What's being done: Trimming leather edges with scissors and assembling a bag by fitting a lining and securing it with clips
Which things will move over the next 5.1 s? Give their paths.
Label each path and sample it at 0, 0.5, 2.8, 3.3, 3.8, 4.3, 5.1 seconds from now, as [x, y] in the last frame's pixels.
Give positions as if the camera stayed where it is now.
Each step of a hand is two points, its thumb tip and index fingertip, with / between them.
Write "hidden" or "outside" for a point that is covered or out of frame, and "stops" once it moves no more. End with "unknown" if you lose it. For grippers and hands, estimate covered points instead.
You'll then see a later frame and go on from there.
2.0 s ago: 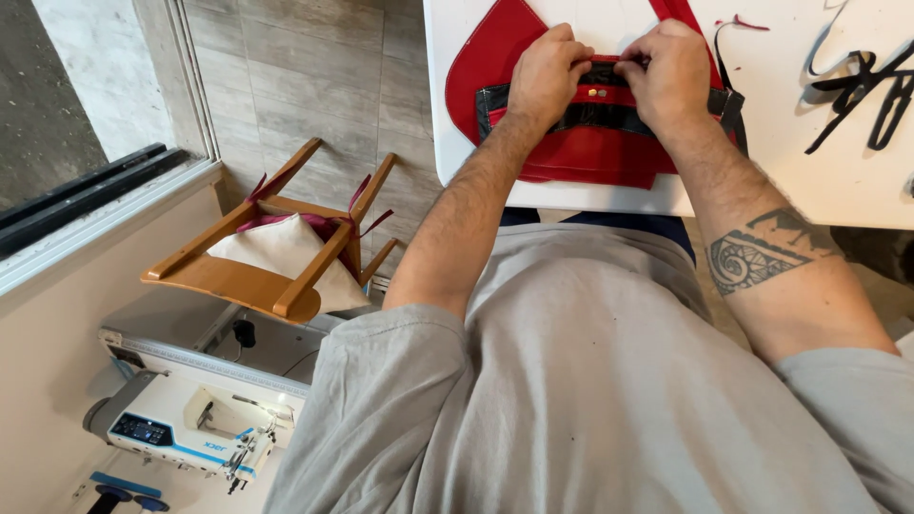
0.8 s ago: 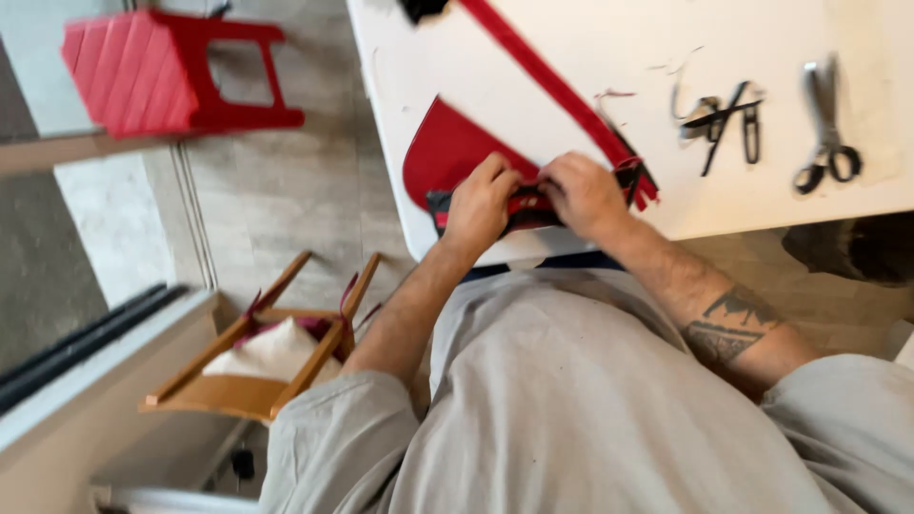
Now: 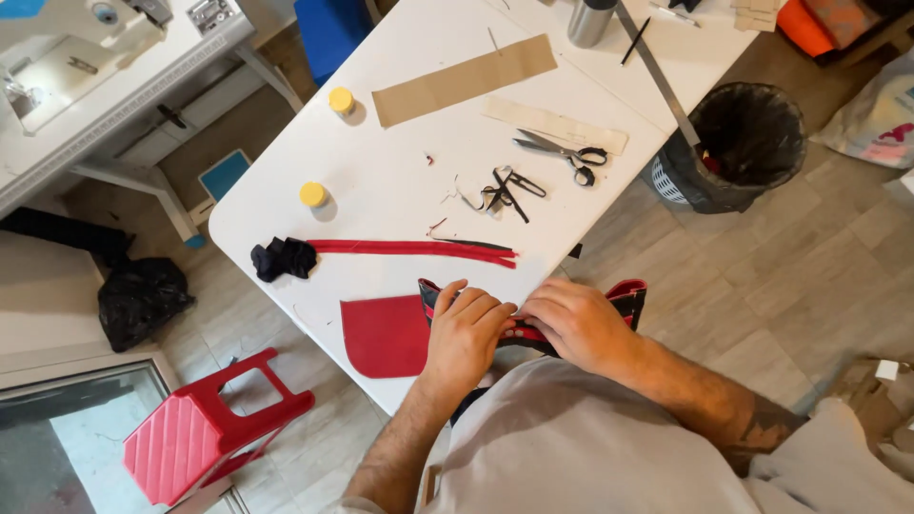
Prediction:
red and black leather bag with lining: [526, 328] [645, 208] [668, 192] [584, 431] [534, 413] [485, 328] [403, 324]
clear glass jar: hidden hidden [613, 7] [489, 210] [479, 151] [462, 127] [455, 144]
bunch of colorful sewing clips: hidden hidden [613, 18] [492, 207] [450, 221] stops
black fabric scrap: hidden hidden hidden hidden [445, 228] [445, 228] [457, 179]
left hand: [516, 317]/[510, 310] [633, 192]/[629, 198] [659, 201]/[654, 208] [583, 438]/[586, 438] [531, 420]/[538, 420] [478, 336]/[486, 338] [397, 326]/[403, 335]
right hand: [523, 312]/[522, 315] [637, 197]/[635, 193] [628, 21]/[570, 11] [475, 239]/[478, 209] [467, 193]/[476, 159] [454, 146]/[456, 99] [460, 177]/[459, 175]

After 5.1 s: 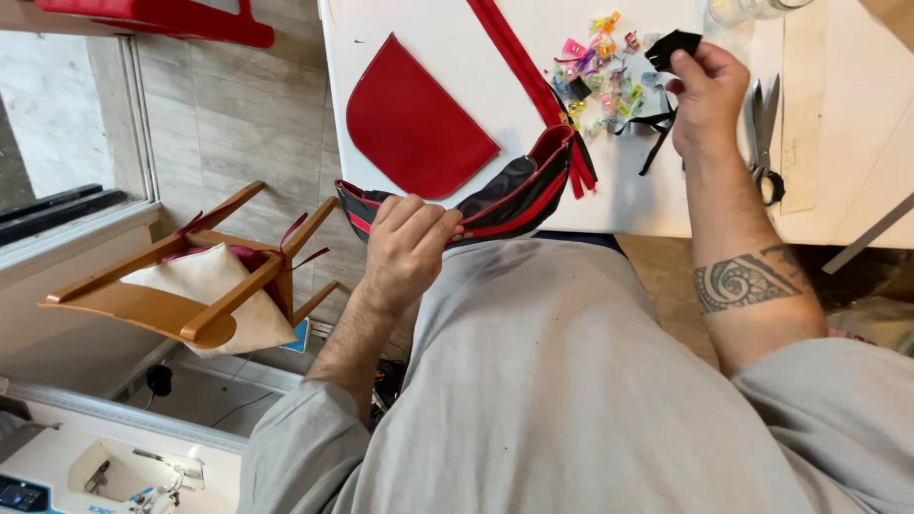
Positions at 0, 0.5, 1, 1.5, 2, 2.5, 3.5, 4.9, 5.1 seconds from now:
red and black leather bag with lining: [468, 217] [502, 211] [485, 207] [486, 211] [508, 203] [501, 209] [527, 220] [536, 264] [565, 274]
orange sewing clip: hidden hidden hidden hidden hidden hidden [584, 181] [542, 258] hidden
left hand: [464, 219]/[455, 221] [496, 219]/[486, 213] [478, 211]/[470, 207] [474, 211]/[471, 214] [502, 211]/[494, 208] [496, 214]/[486, 212] [523, 213]/[513, 217] [499, 286]/[500, 257] [563, 294]/[551, 242]

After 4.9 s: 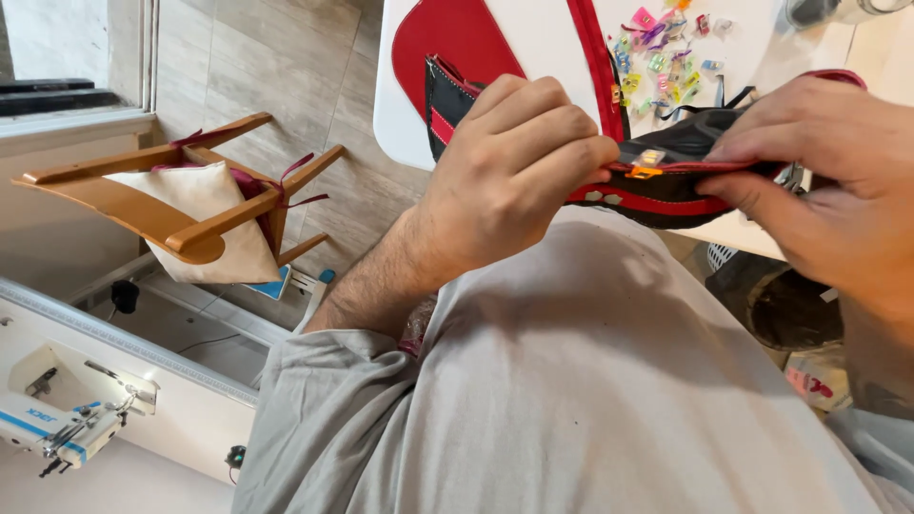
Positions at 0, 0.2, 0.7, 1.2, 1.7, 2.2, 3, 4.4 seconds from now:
red and black leather bag with lining: [636, 174] [658, 195] [634, 195] [560, 177] [548, 149] [608, 147] [631, 160] [659, 201]
green sewing clip: hidden hidden hidden [688, 87] [672, 69] [644, 143] hidden hidden
left hand: [619, 168]/[614, 147] [659, 211]/[654, 154] [624, 174]/[599, 173] [565, 162]/[550, 176] [538, 141]/[545, 149] [591, 129]/[575, 159] [618, 179]/[634, 136] [651, 172]/[648, 165]
right hand: [694, 171]/[718, 154] [680, 176]/[691, 172] [684, 186]/[698, 169] [688, 84]/[698, 68] [667, 64]/[676, 62] [655, 135]/[685, 141] [684, 138]/[673, 157] [713, 176]/[708, 178]

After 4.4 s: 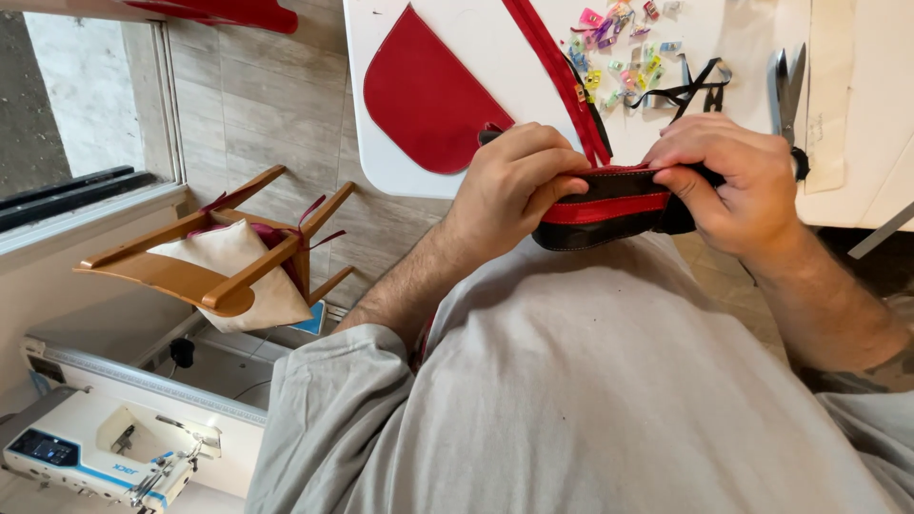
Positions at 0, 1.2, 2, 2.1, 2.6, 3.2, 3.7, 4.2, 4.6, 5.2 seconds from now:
red and black leather bag with lining: [607, 200] [580, 188] [574, 173] [575, 173] [579, 182] [573, 166] [565, 159] [559, 151] [596, 194] [579, 143]
yellow-green sewing clip: hidden hidden [697, 69] [695, 44] [604, 155] [588, 149] [606, 172] [590, 175] hidden hidden
left hand: [587, 177]/[586, 169] [572, 177]/[567, 189] [569, 153]/[565, 165] [573, 147]/[569, 158] [583, 147]/[578, 164] [557, 149]/[560, 159] [584, 161]/[578, 178] [571, 166]/[568, 171] [601, 184]/[593, 164] [598, 165]/[595, 174]
right hand: [656, 167]/[655, 169] [657, 74]/[666, 61] [697, 51]/[697, 53] [701, 38]/[711, 22] [622, 131]/[623, 147] [646, 148]/[645, 140] [655, 187]/[639, 187] [645, 159]/[630, 147] [629, 171]/[623, 169] [685, 195]/[702, 133]

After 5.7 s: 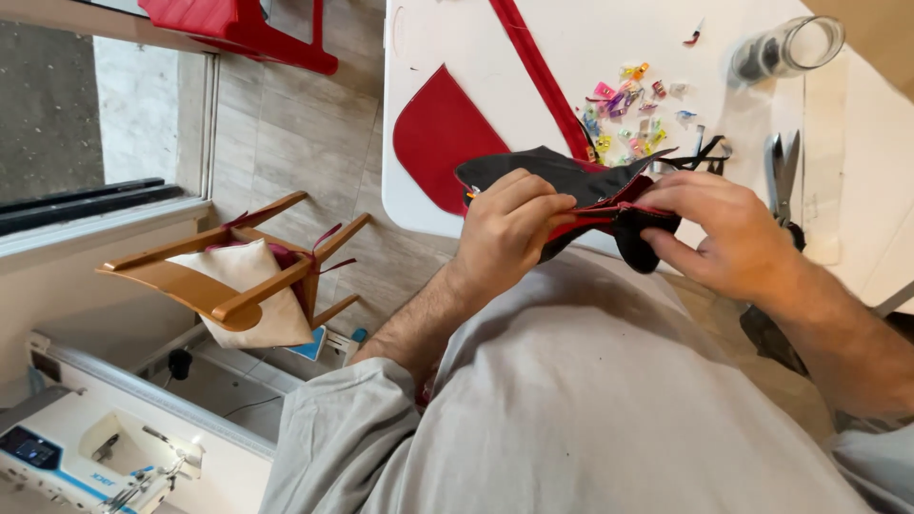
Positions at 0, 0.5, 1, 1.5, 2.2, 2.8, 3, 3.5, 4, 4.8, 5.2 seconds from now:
red and black leather bag with lining: [583, 197] [602, 189] [591, 251] [584, 236] [592, 214] [582, 223] [583, 235] [605, 206] [591, 216] [582, 238] [579, 245]
orange sewing clip: [473, 193] [501, 192] [498, 202] [495, 212] [504, 199] [498, 209] [501, 219] [522, 200] [513, 204] [519, 216] [516, 214]
yellow sewing clip: hidden hidden hidden hidden hidden hidden hidden hidden [668, 157] [625, 272] [619, 269]
left hand: [579, 210]/[573, 201] [599, 210]/[598, 205] [580, 246]/[580, 232] [587, 259]/[583, 256] [606, 270]/[603, 255] [598, 267]/[586, 267] [602, 269]/[586, 267] [623, 260]/[604, 263] [620, 260]/[599, 259] [615, 274]/[589, 271] [619, 286]/[591, 265]
right hand: [643, 230]/[637, 208] [651, 205]/[653, 198] [624, 245]/[634, 243] [618, 264]/[627, 257] [620, 271]/[646, 279] [768, 150]/[770, 142] [676, 167]/[679, 151] [652, 139]/[663, 137] [665, 163]/[667, 144] [630, 270]/[643, 271] [621, 279]/[651, 265]

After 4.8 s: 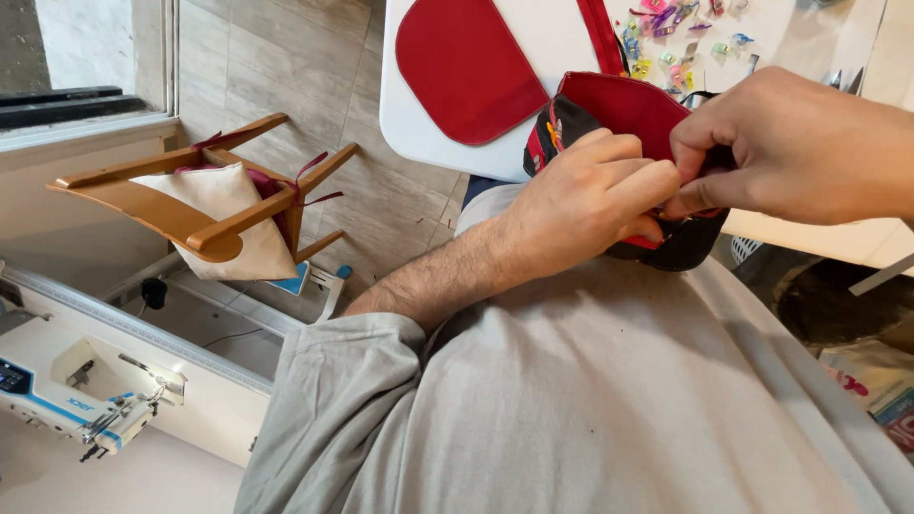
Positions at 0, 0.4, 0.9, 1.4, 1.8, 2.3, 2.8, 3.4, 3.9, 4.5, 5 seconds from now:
red and black leather bag with lining: [628, 164] [621, 173] [629, 184] [632, 180] [671, 116] outside outside outside outside [708, 99] [678, 125]
orange sewing clip: [554, 134] [549, 131] [545, 142] [550, 136] [554, 113] outside hidden hidden hidden [766, 164] [751, 184]
green sewing clip: hidden hidden hidden hidden hidden hidden hidden hidden hidden [801, 134] [776, 155]
yellow sewing clip: [671, 208] [665, 204] [656, 199] [648, 194] [680, 141] [742, 34] hidden hidden [801, 44] [780, 53] [763, 60]
left hand: [665, 208]/[640, 202] [666, 224]/[640, 196] [615, 206]/[620, 193] [632, 194]/[633, 189] [670, 175]/[642, 171] outside/[735, 4] [726, 10]/outside outside outside [722, 46]/[700, 42] [693, 41]/[678, 46]
right hand: [678, 207]/[693, 208] [662, 217]/[701, 201] [658, 214]/[652, 199] [666, 229]/[652, 186] [728, 149]/[738, 158] [772, 76]/[796, 83] outside outside [739, 43]/outside [726, 85]/[710, 54] [710, 84]/[720, 66]

